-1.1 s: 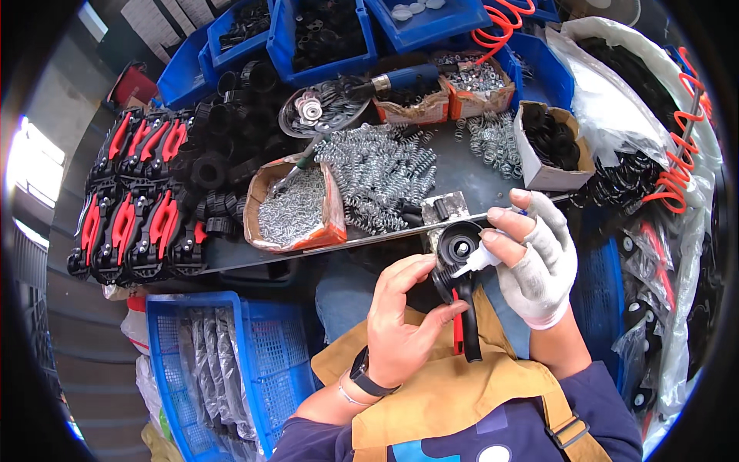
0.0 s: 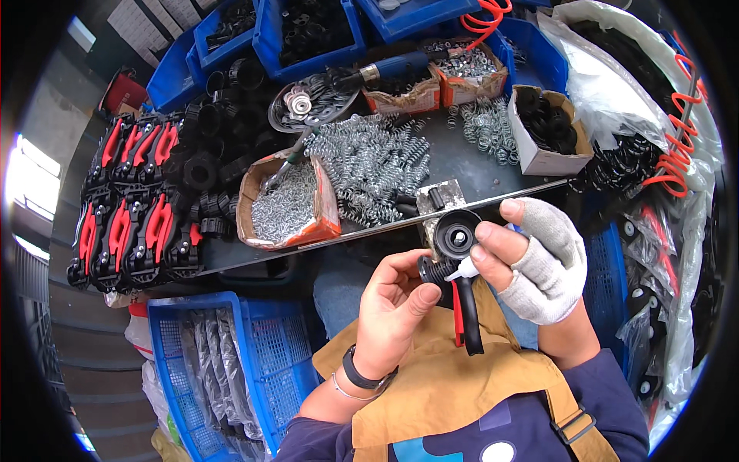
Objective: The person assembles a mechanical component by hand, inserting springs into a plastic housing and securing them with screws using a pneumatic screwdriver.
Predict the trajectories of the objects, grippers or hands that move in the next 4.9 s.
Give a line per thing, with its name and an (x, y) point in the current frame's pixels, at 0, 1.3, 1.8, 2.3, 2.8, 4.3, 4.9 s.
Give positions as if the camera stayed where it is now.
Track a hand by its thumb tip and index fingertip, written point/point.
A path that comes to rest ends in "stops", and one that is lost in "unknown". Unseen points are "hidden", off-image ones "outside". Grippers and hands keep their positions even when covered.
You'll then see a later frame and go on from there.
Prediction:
small white glue bottle: (469, 267) (443, 99) (440, 110) stops
blue and black pneumatic screwdriver: (387, 68) (387, 68) (370, 70) (465, 155) (523, 246) (522, 216) (503, 248)
left hand: (439, 291)/(426, 250) (429, 277)/(406, 238) (467, 256)/(470, 223) (477, 264)/(456, 216) (487, 261)/(445, 214) (491, 279)/(456, 211) (498, 251)/(449, 221)
right hand: (489, 260)/(479, 258) (436, 115)/(449, 101) (396, 78)/(378, 65) (493, 194)/(479, 144) (533, 275)/(528, 235) (546, 244)/(535, 216) (503, 281)/(522, 245)

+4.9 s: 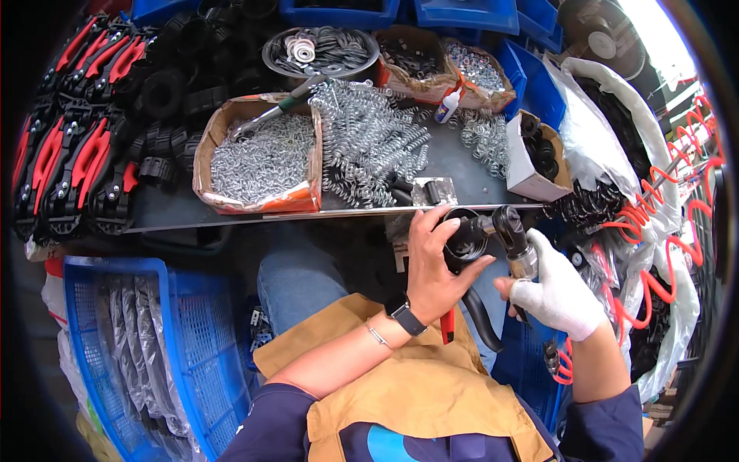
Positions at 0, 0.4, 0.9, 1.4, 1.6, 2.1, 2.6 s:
blue and black pneumatic screwdriver: (521, 256) (519, 258) (528, 231) (423, 45) (419, 49) (445, 39) (445, 39)
black housing with handle and red lever: (465, 252) (465, 253) (456, 244) (465, 256) (471, 249) (465, 250) (431, 242)
left hand: (484, 258)/(455, 220) (486, 266)/(459, 223) (469, 260)/(453, 212) (483, 241)/(481, 202) (485, 246)/(487, 208) (476, 244)/(479, 214) (475, 224)/(479, 172)
right hand: (501, 288)/(513, 256) (503, 286)/(516, 254) (526, 253)/(517, 226) (397, 66)/(385, 35) (401, 70)/(390, 44) (402, 272)/(399, 265) (418, 267)/(419, 260)

